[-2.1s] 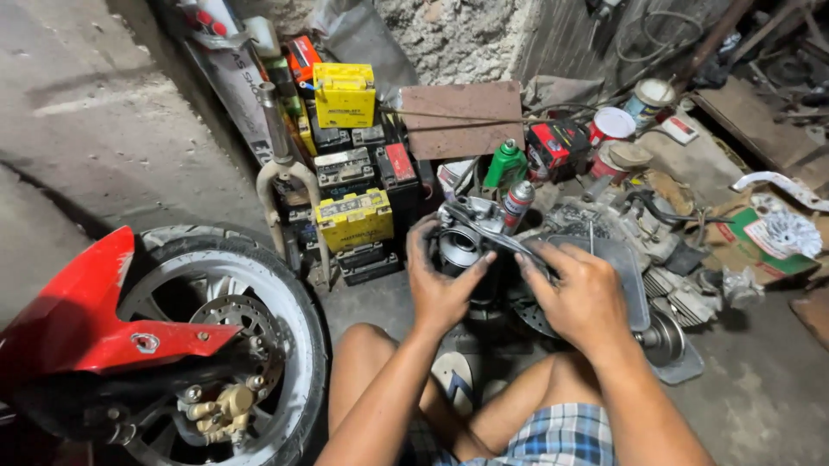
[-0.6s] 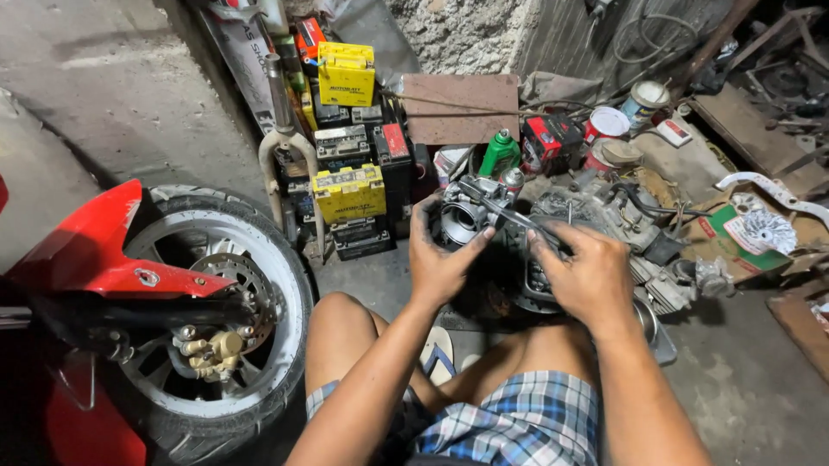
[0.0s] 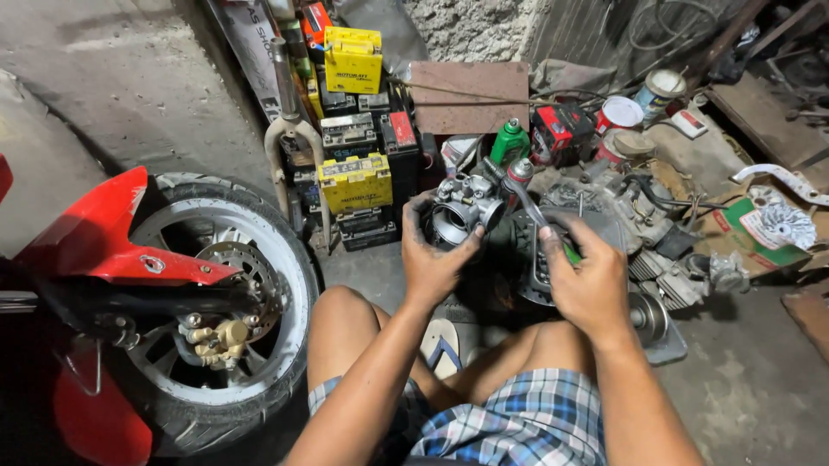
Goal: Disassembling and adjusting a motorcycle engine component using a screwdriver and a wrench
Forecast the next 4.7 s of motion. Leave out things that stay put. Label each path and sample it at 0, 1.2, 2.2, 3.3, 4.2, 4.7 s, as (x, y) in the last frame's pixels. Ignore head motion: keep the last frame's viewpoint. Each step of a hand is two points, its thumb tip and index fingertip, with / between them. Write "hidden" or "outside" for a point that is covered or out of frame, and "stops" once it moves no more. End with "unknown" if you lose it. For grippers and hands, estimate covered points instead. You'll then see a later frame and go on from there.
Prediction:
left hand: (484, 232)/(436, 202) (491, 235)/(446, 205) (481, 233)/(436, 202) (467, 237)/(427, 197) (460, 242)/(428, 202) (455, 240)/(425, 201)
right hand: (551, 237)/(544, 220) (550, 252)/(543, 239) (546, 245)/(538, 229) (554, 251)/(548, 223) (560, 246)/(551, 220) (568, 241)/(560, 214)

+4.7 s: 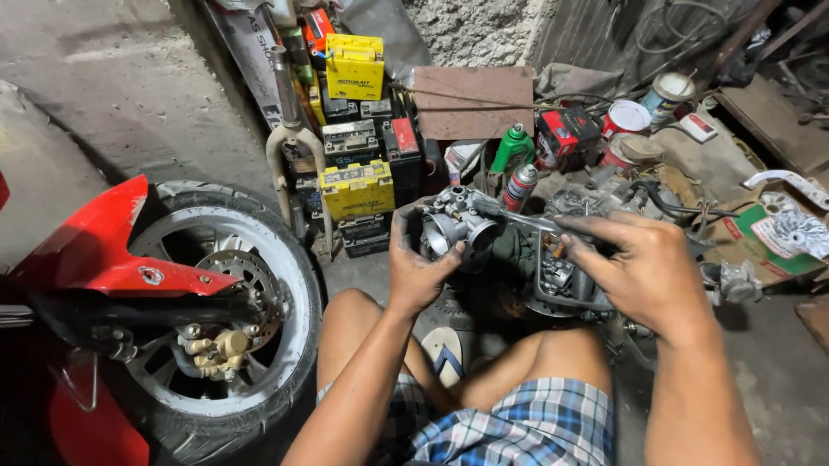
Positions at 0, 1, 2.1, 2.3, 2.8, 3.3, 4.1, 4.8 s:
metal carburetor: (455, 223) (456, 229) (475, 227) (483, 228) (464, 226) (481, 232) (479, 222) (469, 220)
green-handled toothbrush: (541, 225) (530, 235) (534, 218) (540, 221) (538, 227) (560, 214) (515, 214) (510, 222)
left hand: (459, 246)/(429, 206) (464, 256)/(431, 214) (497, 264)/(465, 218) (500, 263)/(476, 219) (491, 260)/(484, 216) (491, 275)/(500, 235) (501, 265)/(501, 221) (457, 222)/(439, 224)
right hand: (575, 248)/(567, 220) (557, 258)/(558, 231) (559, 247)/(551, 231) (562, 249)/(553, 234) (561, 252)/(557, 237) (580, 237)/(581, 217) (502, 252)/(505, 233) (476, 247)/(492, 235)

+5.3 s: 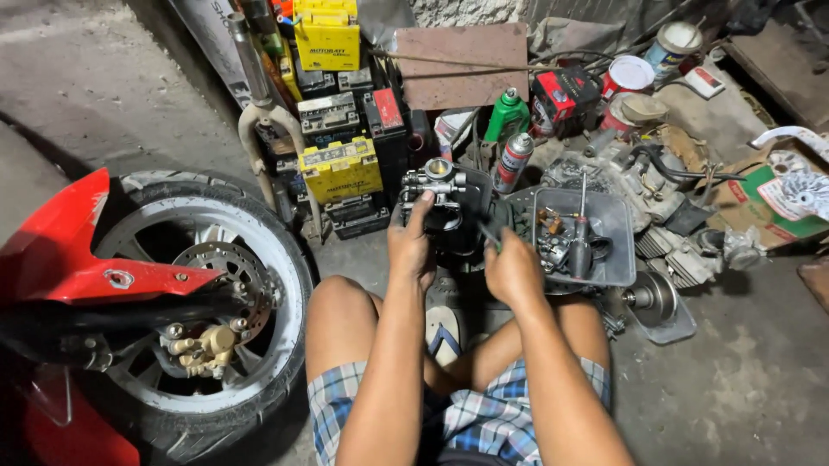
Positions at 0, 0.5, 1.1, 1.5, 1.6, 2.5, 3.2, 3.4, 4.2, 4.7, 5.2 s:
metal carburetor: (434, 193) (446, 194) (444, 200) (437, 202) (433, 198) (427, 202) (433, 197) (429, 197) (439, 203) (442, 203) (446, 210)
green-handled toothbrush: (490, 234) (518, 212) (508, 211) (490, 215) (491, 222) (505, 220) (513, 228) (510, 227) (521, 221) stops
left hand: (428, 192)/(406, 195) (448, 200)/(422, 189) (451, 205)/(424, 193) (452, 204)/(415, 188) (451, 203)/(406, 189) (451, 209)/(400, 190) (422, 197)/(407, 197) (414, 198)/(415, 201) (421, 203)/(427, 205) (428, 206)/(430, 207) (422, 209)/(435, 209)
right hand: (487, 249)/(497, 242) (524, 234)/(525, 221) (524, 231)/(522, 223) (512, 240)/(509, 229) (511, 248)/(509, 235) (528, 247)/(526, 240) (534, 253)/(532, 244) (529, 249)/(526, 239) (538, 245)/(536, 236) (535, 244)/(529, 239) (543, 248)/(539, 238)

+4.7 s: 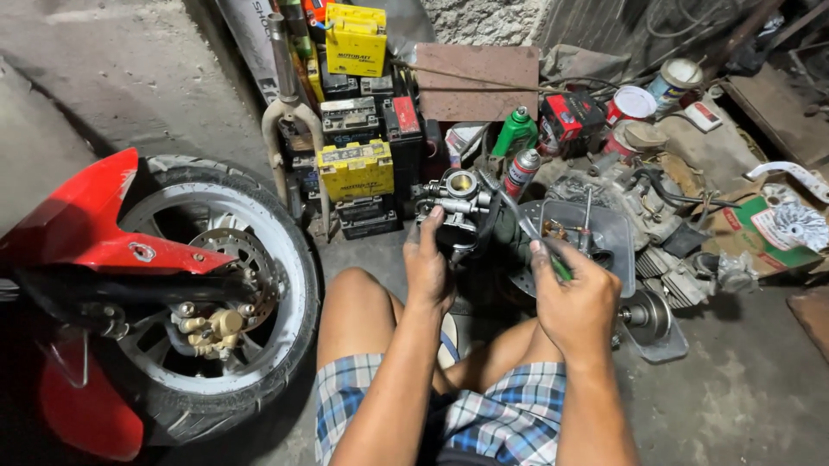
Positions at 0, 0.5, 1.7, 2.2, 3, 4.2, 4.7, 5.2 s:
green-handled toothbrush: (527, 228) (531, 230) (529, 234) (524, 234) (510, 239) (522, 224) stops
left hand: (438, 210)/(439, 211) (432, 212)/(443, 214) (426, 209)/(446, 219) (422, 203)/(437, 210) (451, 198)/(438, 195) (454, 186)/(425, 186) (477, 199)/(429, 179) (476, 209)/(439, 184)
right hand: (542, 251)/(536, 246) (548, 255)/(545, 246) (546, 258)/(543, 252) (540, 259)/(538, 253) (529, 263)/(529, 253) (536, 247)/(534, 241) stops

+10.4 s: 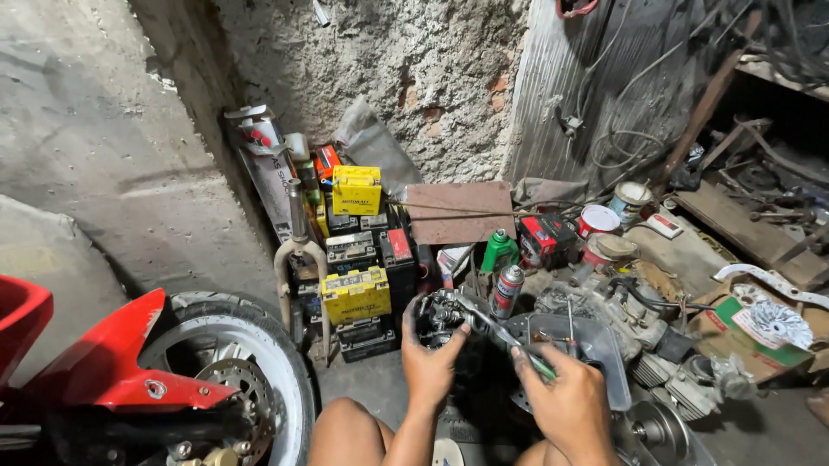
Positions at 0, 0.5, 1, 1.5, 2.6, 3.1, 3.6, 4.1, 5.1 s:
green-handled toothbrush: (506, 337) (508, 334) (508, 335) (497, 344) (505, 351) (510, 350) (495, 355) (517, 348) (506, 348)
left hand: (464, 331)/(425, 298) (465, 331)/(426, 296) (470, 336)/(428, 300) (469, 349)/(432, 313) (476, 348)/(428, 310) (474, 344)/(425, 307) (469, 346)/(419, 308) (461, 339)/(411, 305) (471, 341)/(421, 298)
right hand: (521, 359)/(528, 355) (525, 360)/(530, 353) (524, 359)/(529, 356) (512, 366)/(521, 364) (519, 372)/(517, 373) (527, 370)/(523, 372) (512, 378)/(513, 380) (533, 371)/(531, 369) (516, 367)/(518, 363)

